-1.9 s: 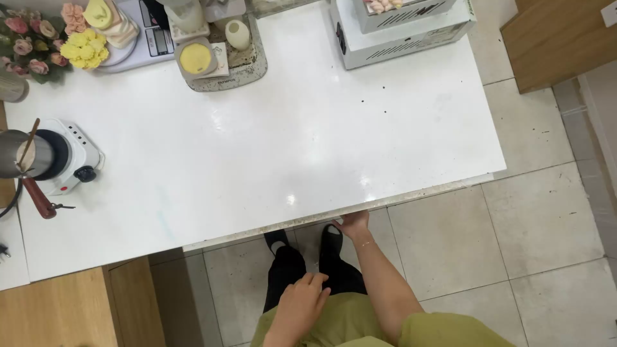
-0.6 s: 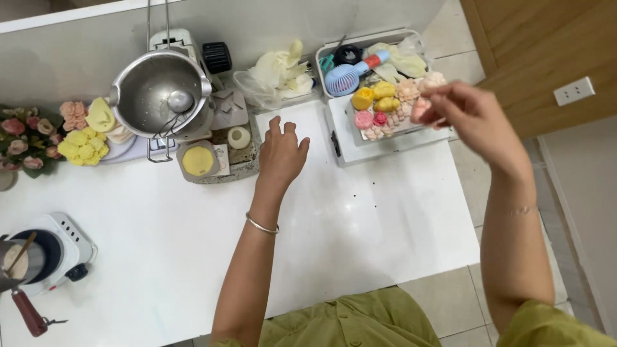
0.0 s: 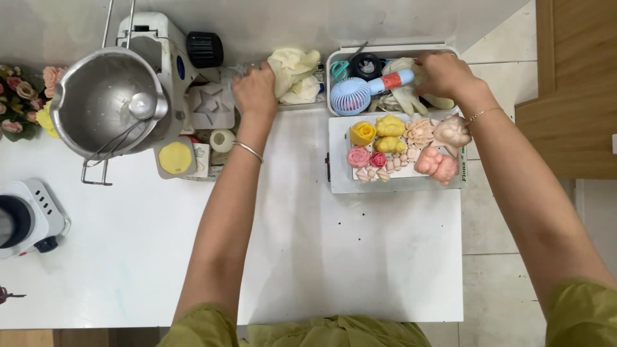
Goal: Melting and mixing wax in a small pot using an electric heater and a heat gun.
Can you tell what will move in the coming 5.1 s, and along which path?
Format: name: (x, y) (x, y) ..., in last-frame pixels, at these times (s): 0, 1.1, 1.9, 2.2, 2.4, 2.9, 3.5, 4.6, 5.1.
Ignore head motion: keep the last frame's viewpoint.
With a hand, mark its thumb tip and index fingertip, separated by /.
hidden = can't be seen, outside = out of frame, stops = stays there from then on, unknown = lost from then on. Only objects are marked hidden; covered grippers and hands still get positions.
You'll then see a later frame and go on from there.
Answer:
white latex glove: hidden hidden (318, 17) (367, 28) (446, 97) (391, 238) (281, 254) (213, 276) (185, 276)
white latex glove: hidden hidden hidden hidden hidden hidden (254, 295) (164, 292) (164, 292)
crumpled cream latex glove: (292, 66) (252, 9) (270, 30) (297, 54) (292, 68) (292, 68) (292, 68) hidden hidden
left hand: (259, 80)/(259, 65) (221, 41)/(216, 38) (250, 53)/(245, 47) (272, 68)/(275, 46) (278, 146)/(267, 141) (270, 101)/(270, 91) (260, 271)/(266, 259) (195, 277)/(192, 275) (175, 294)/(176, 269)
right hand: (417, 93)/(415, 59) (273, 67)/(252, 72) outside/(335, 3) outside (484, 66)/(439, 60) (417, 217)/(394, 210) (308, 230)/(293, 234) (240, 269)/(234, 266) (210, 286)/(195, 258)

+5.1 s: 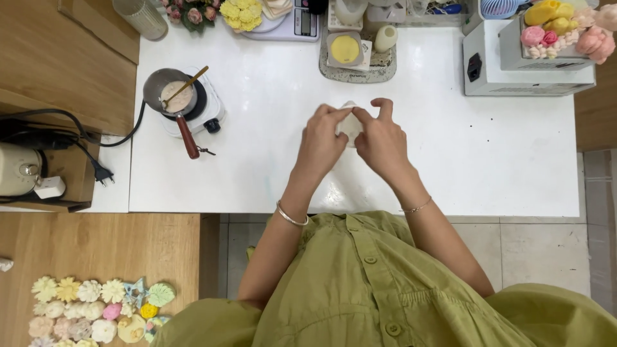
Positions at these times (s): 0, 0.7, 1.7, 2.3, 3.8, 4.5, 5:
white latex glove: (350, 123) (376, 71) (373, 109) (400, 130) (396, 126) (384, 128) (383, 124)
left hand: (343, 135)/(351, 109) (362, 79)/(368, 57) (391, 128)/(377, 131) (402, 161)/(395, 162) (406, 150)/(393, 142) (401, 149)/(383, 156) (408, 155)/(393, 164)
right hand: (368, 139)/(356, 112) (392, 67)/(393, 57) (394, 112)/(390, 122) (407, 130)/(394, 131) (405, 127)/(389, 126) (382, 142)/(381, 140) (386, 126)/(376, 125)

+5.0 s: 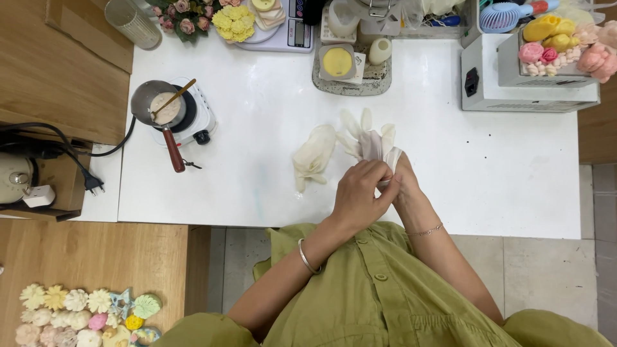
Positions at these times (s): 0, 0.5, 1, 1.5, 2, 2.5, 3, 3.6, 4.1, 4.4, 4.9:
white latex glove: (373, 143) (392, 143) (381, 175) (402, 161) (390, 135) (380, 132) (407, 124) (406, 105) (401, 124) (403, 127) (388, 122)
left hand: (398, 177)/(382, 185) (385, 164)/(385, 156) (375, 127)/(374, 129) (353, 129)/(352, 126) (404, 189)/(390, 185) (404, 174)/(391, 180) (371, 144)/(368, 148) (420, 151)/(405, 129) (400, 129)/(401, 147) (413, 158)/(397, 147) (424, 171)/(419, 170)
right hand: (378, 144)/(367, 142) (402, 133)/(382, 127) (400, 152)/(367, 152) (429, 136)/(389, 125) (414, 122)/(385, 106) (372, 110)/(372, 95) (430, 92)/(415, 84) (383, 94)/(408, 69) (367, 116)/(384, 91) (369, 122)/(384, 97) (356, 100)/(370, 81)

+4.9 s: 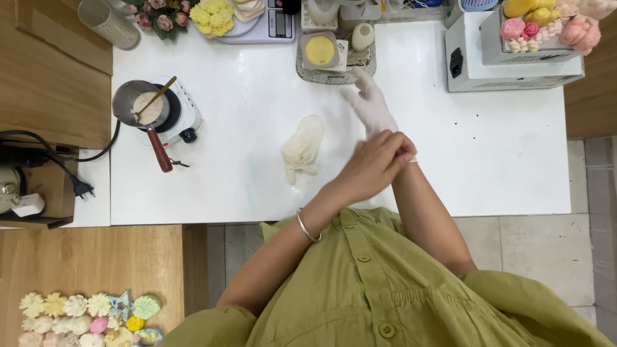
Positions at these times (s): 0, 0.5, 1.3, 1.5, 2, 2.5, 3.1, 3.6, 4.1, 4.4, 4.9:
white latex glove: (374, 109) (394, 109) (369, 163) (375, 162) (360, 152) (365, 147) (335, 141) (345, 132) (343, 128) (350, 161) (336, 185)
white latex glove: (302, 147) (302, 147) (320, 163) (308, 162) (317, 151) (295, 158) (282, 141) (296, 142) (341, 180) (298, 140) (300, 151)
left hand: (411, 156)/(407, 155) (400, 178)/(395, 168) (315, 155)/(313, 150) (288, 151)/(289, 152) (329, 155)/(313, 147) (291, 140)/(286, 141) (282, 136)/(277, 139) (295, 136)/(298, 137) (328, 163)/(333, 158) (304, 131)/(320, 139) (303, 142)/(314, 149)
right hand: (341, 88)/(354, 68) (422, 59)/(398, 38) (336, 131)/(313, 144) (337, 157)/(325, 151) (310, 132)/(317, 136) (308, 138)/(328, 142) (285, 122)/(293, 126) (296, 124)/(300, 126) (300, 140)/(295, 126) (307, 141)/(308, 132) (305, 169)/(304, 167)

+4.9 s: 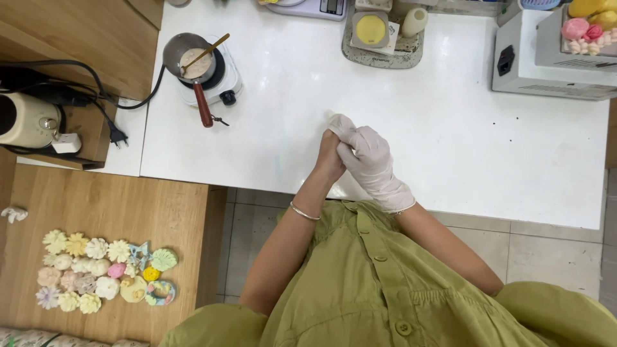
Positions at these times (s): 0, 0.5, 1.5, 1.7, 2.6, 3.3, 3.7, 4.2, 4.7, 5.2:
white latex glove: (373, 166) (372, 172) (400, 112) (426, 105) (425, 147) (413, 111) (409, 128) (439, 91) (388, 146) (371, 158)
white latex glove: (340, 127) (340, 115) (338, 123) (344, 121) (352, 106) (349, 120) (343, 127) (386, 73) (348, 109) (325, 113)
left hand: (339, 121)/(348, 130) (337, 96)/(349, 109) (356, 109)/(364, 106) (371, 113)/(382, 95) (386, 102)/(387, 74) (390, 114)/(394, 99) (382, 102)/(377, 103) (371, 103)/(368, 80) (350, 133)/(355, 122) (328, 123)/(330, 112)
right hand: (343, 145)/(344, 142) (344, 149)/(343, 145) (354, 70)/(351, 84) (403, 45)/(388, 65) (395, 98)/(402, 86) (382, 60)/(382, 66) (374, 84)/(370, 88) (407, 34)/(411, 28) (357, 114)/(361, 103) (332, 127)/(333, 119)

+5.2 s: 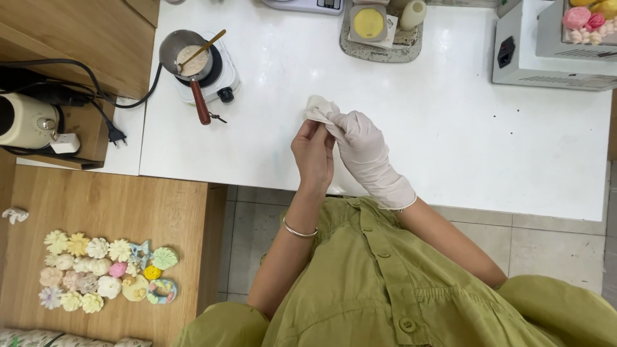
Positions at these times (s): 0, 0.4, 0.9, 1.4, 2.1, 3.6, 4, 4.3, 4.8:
white latex glove: (369, 156) (374, 159) (377, 162) (354, 189) (397, 135) (402, 143) (407, 154) (382, 149) (415, 129)
white latex glove: (322, 112) (327, 113) (325, 109) (318, 118) (315, 126) (299, 148) (301, 136) (308, 124) (311, 147)
left hand: (325, 121)/(327, 110) (325, 117)/(334, 118) (328, 121)/(337, 115) (329, 100)/(330, 92) (321, 100)/(348, 74) (313, 125)/(315, 121) (346, 128)/(342, 115) (269, 93)/(305, 76) (318, 114)/(332, 103)
right hand: (329, 126)/(330, 117) (345, 121)/(346, 129) (336, 135)/(348, 141) (313, 161)/(327, 167) (363, 84)/(361, 80) (352, 115)/(352, 121) (354, 127)/(356, 132) (352, 107)/(350, 104) (359, 101)/(361, 104)

